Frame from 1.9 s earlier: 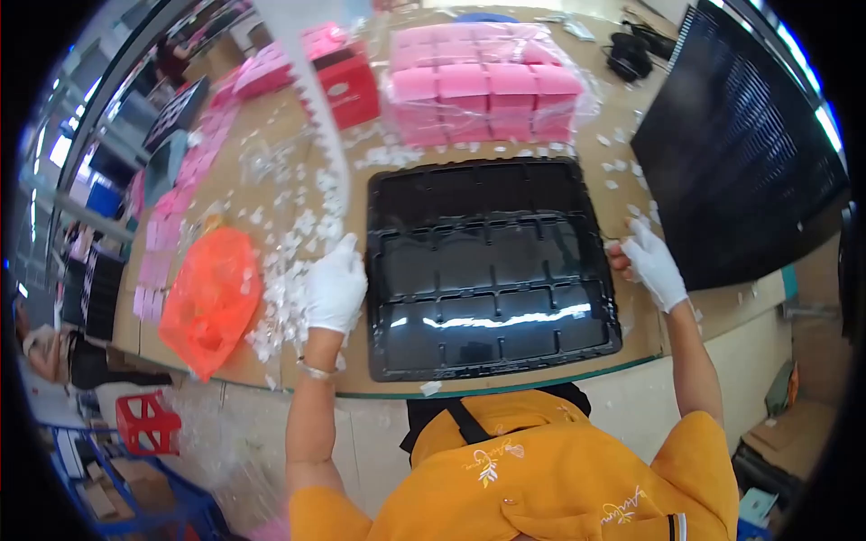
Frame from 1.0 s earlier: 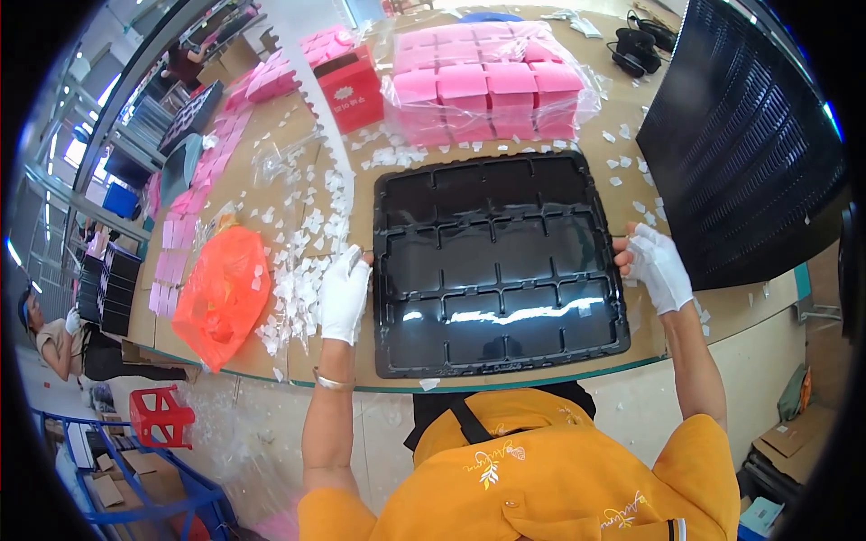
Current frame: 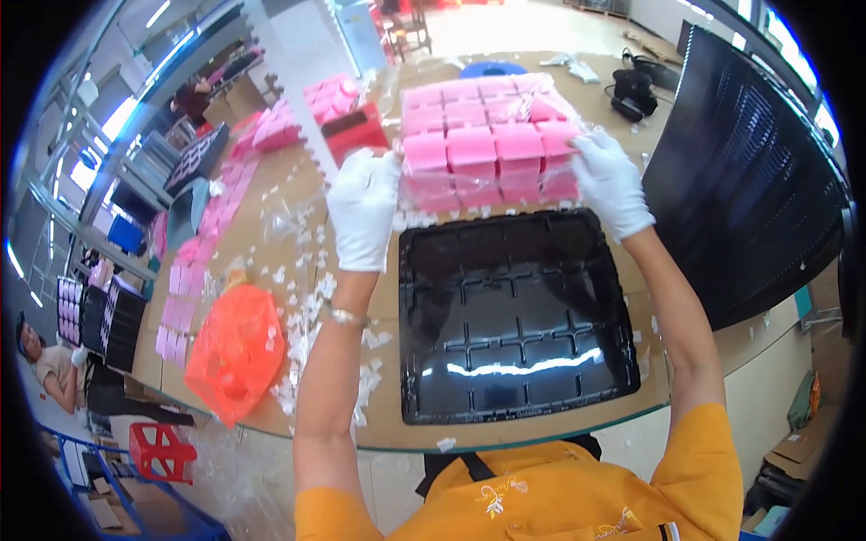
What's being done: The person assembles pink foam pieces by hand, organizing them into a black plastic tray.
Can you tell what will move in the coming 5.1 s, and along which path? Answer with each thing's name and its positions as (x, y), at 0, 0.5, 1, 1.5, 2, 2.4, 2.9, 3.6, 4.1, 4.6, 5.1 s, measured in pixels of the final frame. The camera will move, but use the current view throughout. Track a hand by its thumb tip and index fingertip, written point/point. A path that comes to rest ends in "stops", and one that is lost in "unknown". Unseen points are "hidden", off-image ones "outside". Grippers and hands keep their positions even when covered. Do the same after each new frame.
pink foam sheet: hidden (485, 122) (477, 118) (473, 119) (469, 106) (465, 101) (485, 99) (511, 251) (521, 295) (519, 303) (520, 307)
left hand: (394, 161)/(390, 156) (433, 177)/(433, 135) (434, 171)/(427, 130) (432, 148)/(426, 123) (432, 127)/(399, 101) (422, 116)/(418, 87) (400, 97)/(401, 88) (399, 344)/(418, 313) (400, 373)/(422, 349) (405, 385)/(429, 366) (409, 389)/(433, 372)
right hand: (575, 156)/(574, 143) (531, 152)/(532, 140) (532, 117)/(532, 117) (523, 104)/(522, 104) (529, 86)/(524, 86) (524, 69)/(524, 70) (575, 99)/(572, 88) (636, 294)/(626, 289) (633, 337)/(616, 333) (626, 350)/(611, 346) (627, 357)/(612, 353)

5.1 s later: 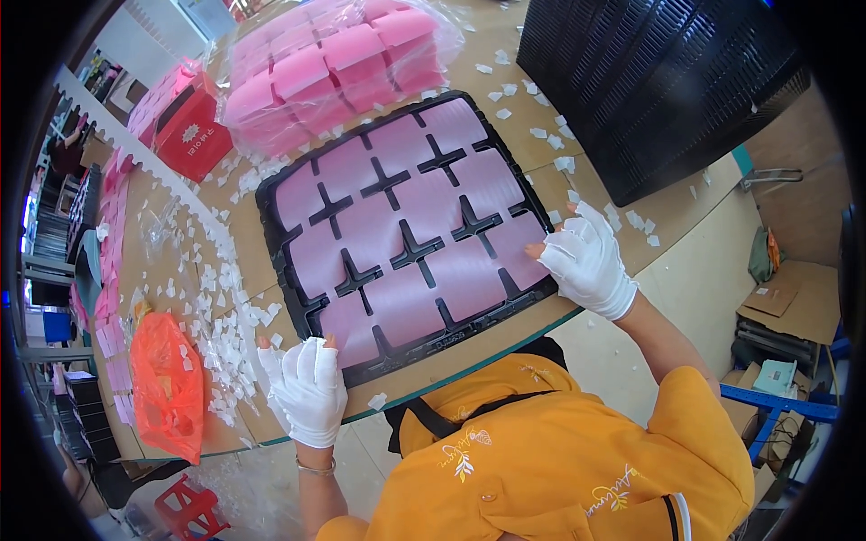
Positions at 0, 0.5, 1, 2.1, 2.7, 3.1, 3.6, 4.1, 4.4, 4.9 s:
left hand: (322, 360)/(332, 335) (323, 362)/(331, 342) (382, 397)/(342, 361) (306, 231)/(290, 225) (278, 212)/(272, 204) (288, 344)/(288, 328) (296, 352)/(294, 336) (283, 338)/(272, 313) (299, 350)/(290, 335) (356, 366)/(350, 360)
right hand: (552, 249)/(532, 249) (551, 256)/(531, 255) (546, 301)/(553, 257) (463, 173)/(462, 138) (467, 135)/(467, 126) (575, 218)/(566, 199) (583, 217)/(573, 206) (585, 188)/(572, 169) (580, 196)/(565, 173) (566, 250)/(554, 237)

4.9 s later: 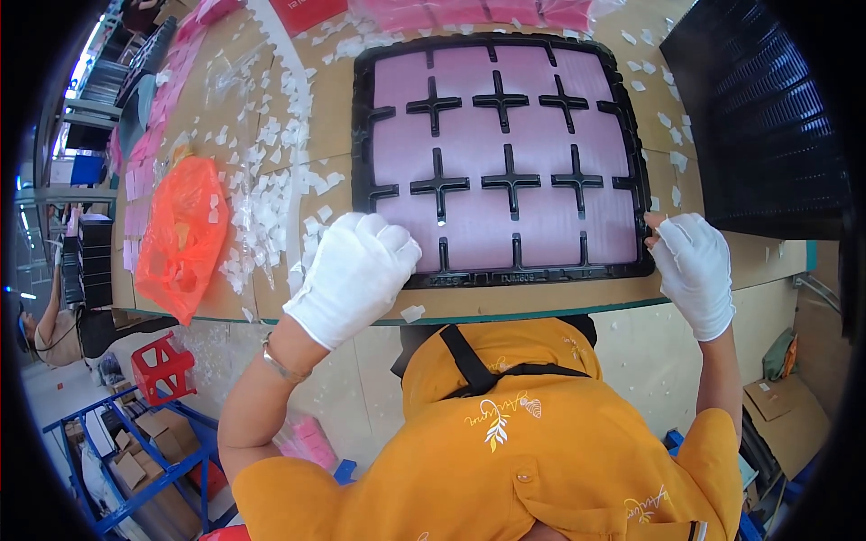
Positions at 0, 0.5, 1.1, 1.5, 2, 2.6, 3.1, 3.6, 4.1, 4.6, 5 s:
pink foam sheet: (503, 146) (503, 148) (507, 152) (511, 148) (502, 133) (490, 116) (491, 64) (477, 47) (463, 42) stops
long white strip of adhesive tabs: (296, 74) (296, 74) (296, 74) (296, 74) (296, 74) (296, 74) (296, 74) (296, 74) (261, 17) (220, 72) (136, 158)
left hand: (404, 269)/(401, 260) (401, 271)/(394, 270) (386, 223)/(387, 220) (401, 145)/(406, 129) (408, 163)/(381, 98) (383, 136)/(386, 119) (364, 65)/(344, 53) (341, 58)/(311, 50) (301, 74)/(296, 65) (295, 109)/(293, 101) (265, 150)/(260, 140)
right hand: (656, 240)/(652, 222) (649, 232)/(647, 215) (665, 232)/(664, 212) (616, 276)/(628, 212) (600, 191)/(601, 130) (604, 109)/(598, 53) outside (605, 78)/(597, 69) (540, 62)/(511, 40) (323, 73)/(312, 63) (251, 119)/(235, 109)

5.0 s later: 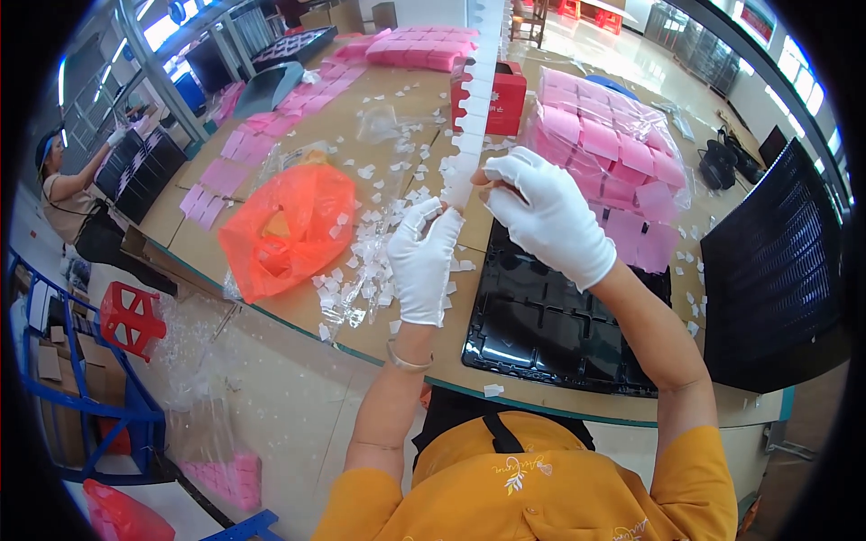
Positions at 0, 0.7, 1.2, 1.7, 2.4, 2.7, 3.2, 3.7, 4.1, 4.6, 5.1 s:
long white strip of adhesive tabs: (467, 156) (497, 159) (504, 183) (459, 189) (485, 189) (488, 193) (480, 189) (450, 186) (468, 180) (495, 185) (504, 184)
small white adhesive tab: hidden hidden (518, 227) (573, 339) (571, 339) (571, 339) (553, 337) (558, 347) hidden hidden hidden
left hand: (452, 213)/(447, 203) (471, 225)/(493, 224) (471, 220)/(488, 232) (445, 207)/(452, 209) (475, 217)/(479, 222) (483, 219)/(484, 223) (468, 208)/(469, 211) (414, 208)/(434, 205) (426, 208)/(445, 203) (469, 226)/(475, 207) (475, 227)/(483, 204)
right hand: (492, 192)/(480, 176) (496, 212)/(476, 208) (514, 221)/(507, 229) (575, 337)/(581, 340) (563, 254)/(556, 245) (553, 242)/(546, 234) (569, 345)/(559, 337) (558, 350)/(553, 339) (501, 280)/(495, 227) (497, 256)/(493, 207) (509, 255)/(498, 206)

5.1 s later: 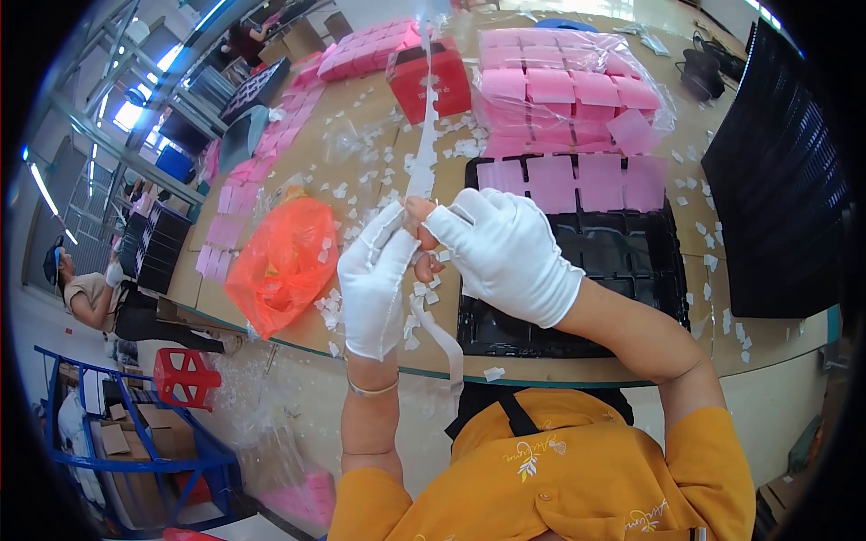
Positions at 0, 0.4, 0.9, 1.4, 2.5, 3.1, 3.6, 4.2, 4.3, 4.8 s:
long white strip of adhesive tabs: (421, 179) (414, 185) (422, 188) (381, 187) (414, 168) (425, 160) (380, 155) (396, 160) (397, 163) (392, 158)
small white adhesive tab: hidden hidden hidden hidden hidden (442, 179) (615, 305) (607, 310) (608, 311) hidden
left hand: (409, 228)/(416, 202) (397, 230)/(400, 203) (401, 233)/(407, 207) (374, 220)/(364, 190) (384, 207)/(400, 184) (399, 198)/(392, 182) (370, 183)/(368, 175) (387, 186)/(384, 180) (388, 187)/(386, 182) (382, 183)/(390, 176)
right hand: (453, 244)/(418, 204) (465, 213)/(437, 189) (459, 238)/(426, 212) (593, 311)/(574, 307) (435, 166)/(426, 181) (443, 166)/(442, 185) (624, 297)/(628, 299) (630, 330)/(611, 316) (629, 329)/(611, 316) (614, 312)/(610, 307)

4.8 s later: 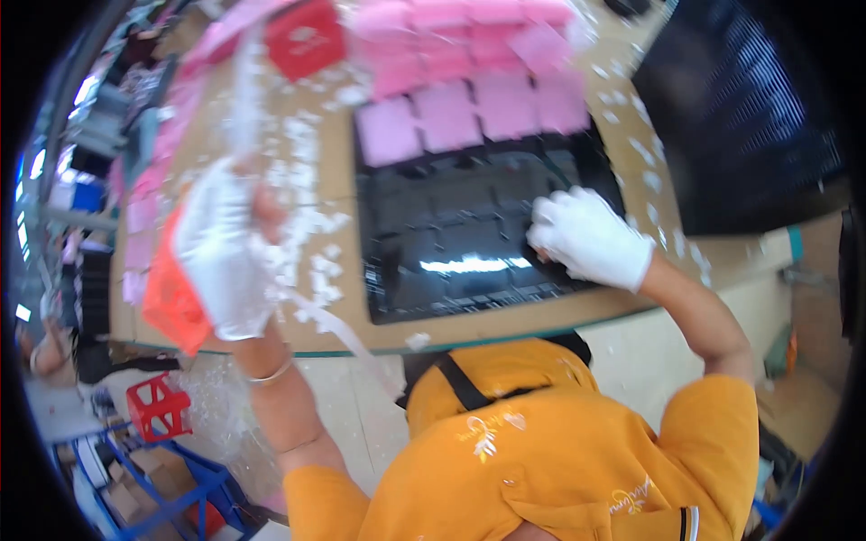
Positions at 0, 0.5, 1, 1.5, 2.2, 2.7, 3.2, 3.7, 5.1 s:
long white strip of adhesive tabs: (245, 135) (249, 136) (263, 121) (265, 123) (269, 120) (272, 133) (226, 150) (246, 159) (278, 68)
left hand: (237, 168)/(250, 155) (225, 179)/(248, 168) (241, 181)/(254, 150) (255, 179)/(266, 148) (253, 179)/(260, 147) (246, 186)/(253, 158) (234, 195)/(214, 162) (252, 189)/(225, 151) (366, 125)/(347, 113)
right hand: (549, 253)/(543, 247) (361, 188)/(270, 154) (306, 162)/(243, 139) (305, 180)/(263, 154) (308, 173)/(272, 151) (405, 134)/(356, 127) (562, 268)/(540, 258) (572, 269)/(540, 252) (577, 80)/(585, 65)

